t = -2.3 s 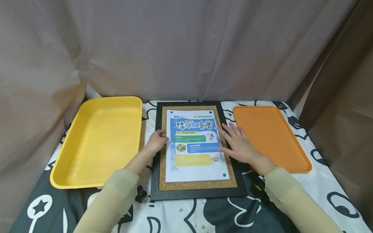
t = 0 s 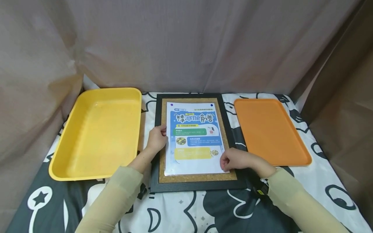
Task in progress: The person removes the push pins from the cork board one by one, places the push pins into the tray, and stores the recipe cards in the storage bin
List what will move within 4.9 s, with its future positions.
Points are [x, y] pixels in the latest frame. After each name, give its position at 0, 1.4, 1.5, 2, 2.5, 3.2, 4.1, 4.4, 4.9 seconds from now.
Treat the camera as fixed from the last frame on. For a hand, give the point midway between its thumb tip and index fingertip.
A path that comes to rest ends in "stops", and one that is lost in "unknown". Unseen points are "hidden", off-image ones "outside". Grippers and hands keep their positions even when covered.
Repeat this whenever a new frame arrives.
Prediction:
right hand: [229, 169] [265, 119] [269, 118] [267, 116] unknown

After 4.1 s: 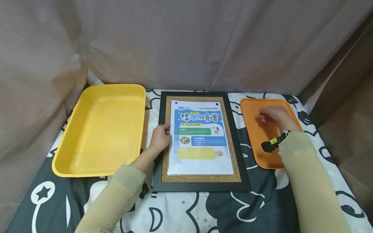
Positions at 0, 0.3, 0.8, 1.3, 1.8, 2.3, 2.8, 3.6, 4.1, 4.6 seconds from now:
blue push pin: [217, 104] [217, 104] [217, 104] [217, 104] [217, 104] hidden hidden [221, 106] [225, 107] [227, 110]
right hand: [264, 109] [254, 105] [237, 102] [229, 103] [225, 103] [223, 105] [222, 106] [226, 107] [230, 108] [233, 110]

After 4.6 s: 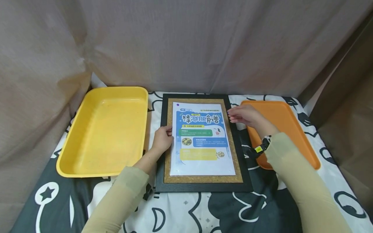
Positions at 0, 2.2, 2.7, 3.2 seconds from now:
blue push pin: [228, 111] [268, 132] [269, 132] hidden
right hand: [234, 111] [273, 130] [272, 126] [251, 106]

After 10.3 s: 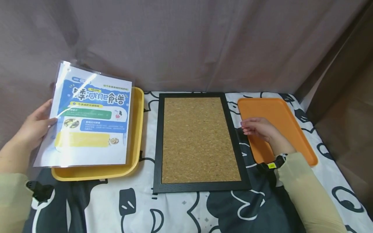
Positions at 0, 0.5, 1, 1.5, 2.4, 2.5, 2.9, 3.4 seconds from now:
purple push pin: [242, 124] [240, 124] [243, 123] [250, 127] [267, 136] [266, 136] [267, 139] [268, 140]
laminated recipe cards: [101, 120] [96, 131] stops
right hand: [247, 123] [246, 123] [248, 124] [256, 125] [271, 133] [271, 133] [272, 137] unknown

